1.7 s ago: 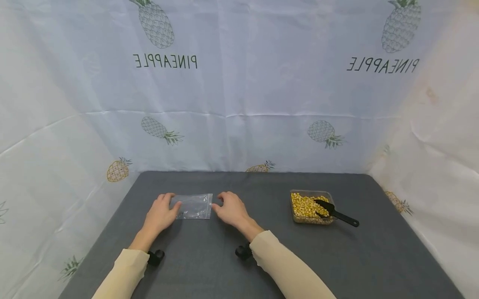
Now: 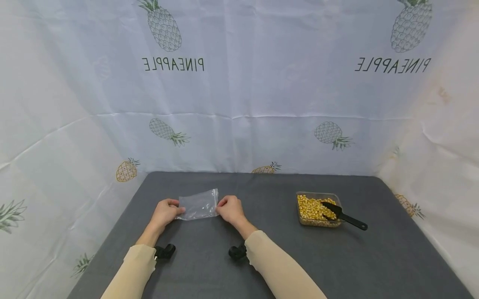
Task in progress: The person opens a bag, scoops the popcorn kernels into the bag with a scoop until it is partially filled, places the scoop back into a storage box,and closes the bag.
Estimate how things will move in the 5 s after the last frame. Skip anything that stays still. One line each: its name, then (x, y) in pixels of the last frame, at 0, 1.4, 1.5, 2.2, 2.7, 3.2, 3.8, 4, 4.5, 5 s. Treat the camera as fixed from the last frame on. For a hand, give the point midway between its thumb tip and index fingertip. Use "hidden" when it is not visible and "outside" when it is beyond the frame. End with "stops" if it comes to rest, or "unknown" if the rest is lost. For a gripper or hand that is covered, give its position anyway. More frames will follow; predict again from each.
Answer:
clear plastic zip bag: (198, 205) (212, 207) (214, 207) (230, 206) (237, 204) (245, 204) (255, 200) (256, 198) (260, 200) (260, 203)
left hand: (179, 209) (193, 208) (195, 208) (209, 205) (218, 203) (228, 202) (235, 198) (237, 196) (252, 190) (261, 196)
right hand: (215, 211) (230, 210) (232, 210) (250, 209) (260, 209) (270, 208) (279, 204) (280, 202) (278, 203) (275, 206)

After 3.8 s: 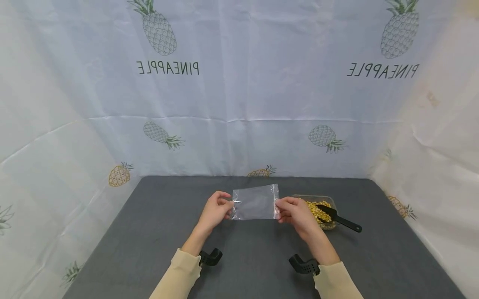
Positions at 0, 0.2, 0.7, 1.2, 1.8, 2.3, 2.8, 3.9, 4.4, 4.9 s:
clear plastic zip bag: (254, 203) (256, 202) (260, 205) (263, 207) (263, 219) (268, 220) (265, 215) (264, 216) (265, 213) (265, 217)
left hand: (231, 202) (233, 200) (248, 193) (258, 199) (264, 207) (263, 207) (263, 207) (262, 205) (260, 205) (257, 206)
right hand: (275, 207) (277, 205) (274, 206) (271, 209) (264, 217) (263, 216) (266, 214) (267, 208) (273, 205) (277, 205)

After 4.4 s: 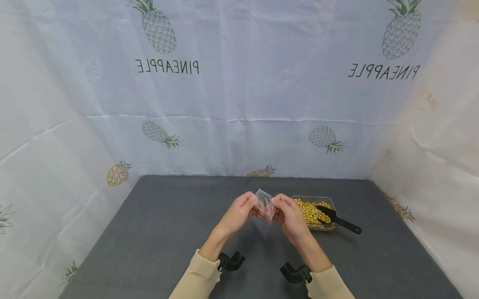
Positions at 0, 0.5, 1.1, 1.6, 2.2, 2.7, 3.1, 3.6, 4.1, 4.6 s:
clear plastic zip bag: (264, 214) (265, 218) (261, 224) (265, 217) (263, 211) (262, 210) (262, 210) (263, 210) (262, 210) (259, 213)
left hand: (259, 205) (256, 207) (252, 210) (262, 204) (273, 205) (272, 207) (271, 211) (272, 211) (271, 212) (267, 215)

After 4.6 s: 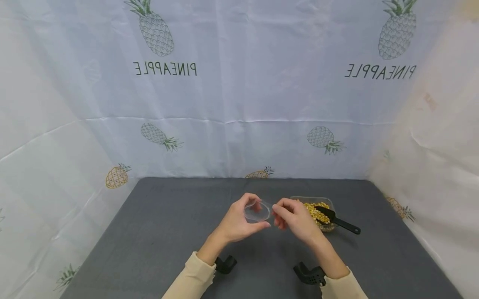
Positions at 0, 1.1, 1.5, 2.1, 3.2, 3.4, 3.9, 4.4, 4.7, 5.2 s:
black plastic scoop: (332, 218) (332, 218) (332, 218) (332, 218) (330, 216) (330, 216) (332, 216) (333, 214) (333, 211) (332, 207)
right hand: (273, 214) (303, 220) (315, 216) (332, 217) (337, 222) (338, 222) (340, 220) (342, 218) (344, 216) (343, 212)

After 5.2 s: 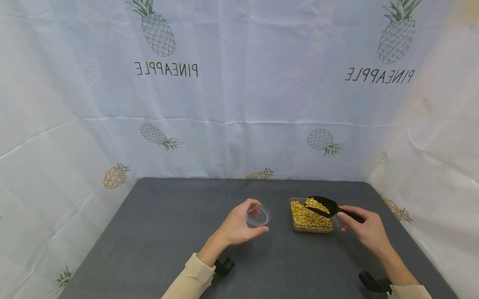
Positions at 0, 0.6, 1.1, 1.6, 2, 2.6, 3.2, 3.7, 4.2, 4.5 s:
black plastic scoop: (332, 208) (319, 206) (310, 206) (298, 208) (292, 209) (283, 212) (279, 214) (280, 216) stops
right hand: (343, 213) (331, 211) (320, 211) (310, 211) (303, 212) (293, 216) (288, 217) stops

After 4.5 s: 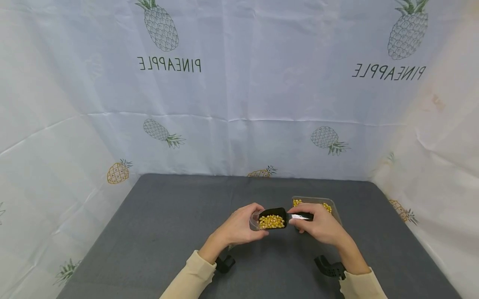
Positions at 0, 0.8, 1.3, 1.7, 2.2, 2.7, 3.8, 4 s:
black plastic scoop: (282, 217) (283, 218) (282, 218) (281, 218) (281, 218) (280, 219) (288, 211) (293, 207)
right hand: (290, 220) (289, 222) (288, 223) (287, 223) (287, 223) (287, 224) (298, 215) (304, 211)

